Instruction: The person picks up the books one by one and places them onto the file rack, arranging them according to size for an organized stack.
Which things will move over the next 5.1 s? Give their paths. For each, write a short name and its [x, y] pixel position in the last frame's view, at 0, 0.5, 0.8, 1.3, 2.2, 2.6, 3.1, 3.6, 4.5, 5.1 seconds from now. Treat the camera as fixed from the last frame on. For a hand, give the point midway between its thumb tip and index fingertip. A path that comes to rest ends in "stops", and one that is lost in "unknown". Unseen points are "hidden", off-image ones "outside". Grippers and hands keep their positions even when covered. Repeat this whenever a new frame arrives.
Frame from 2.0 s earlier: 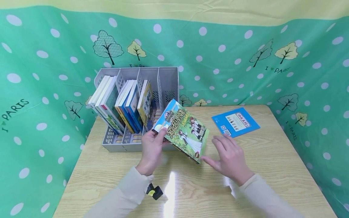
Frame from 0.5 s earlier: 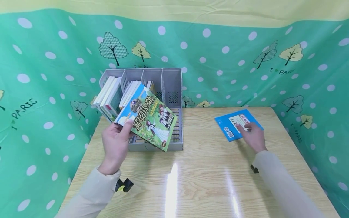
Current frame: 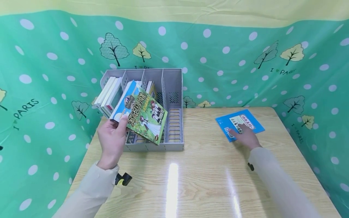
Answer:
green illustrated book with a black spine: [140, 112] [139, 109] [145, 106] [152, 101] [156, 101] [155, 103] [156, 104] stops
left hand: [123, 114] [127, 116] [134, 113] [146, 112] [154, 111] [154, 111] [154, 110] [155, 109] [153, 113] [153, 120]
right hand: [235, 128] [234, 131] [236, 133] [242, 133] [242, 133] [243, 133] [244, 133] [237, 131] [243, 132] [245, 132]

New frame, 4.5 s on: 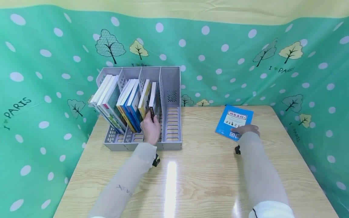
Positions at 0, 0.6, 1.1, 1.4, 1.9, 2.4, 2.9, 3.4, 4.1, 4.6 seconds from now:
thin blue book with red title: [234, 123] [235, 124] [237, 125] [235, 126] [234, 127] [228, 130] [220, 130] [211, 128] [196, 135] [192, 137]
left hand: [151, 112] [150, 119] [152, 124] [153, 126] [157, 129] [163, 130] [175, 131] [186, 130] [191, 130] [182, 133]

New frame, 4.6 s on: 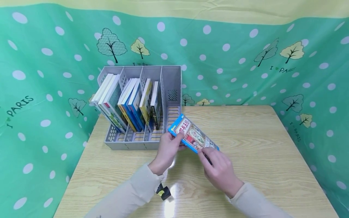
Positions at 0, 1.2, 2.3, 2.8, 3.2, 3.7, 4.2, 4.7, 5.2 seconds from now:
thin blue book with red title: [193, 136] [185, 130] [162, 117] [155, 109] [153, 105] [156, 103] [163, 98] [166, 97] [168, 97]
left hand: [183, 132] [170, 127] [148, 112] [142, 107] [141, 105] [144, 111] [156, 106] [162, 104] [165, 102]
right hand: [200, 155] [192, 161] [194, 134] [185, 133] [181, 134] [180, 136] stops

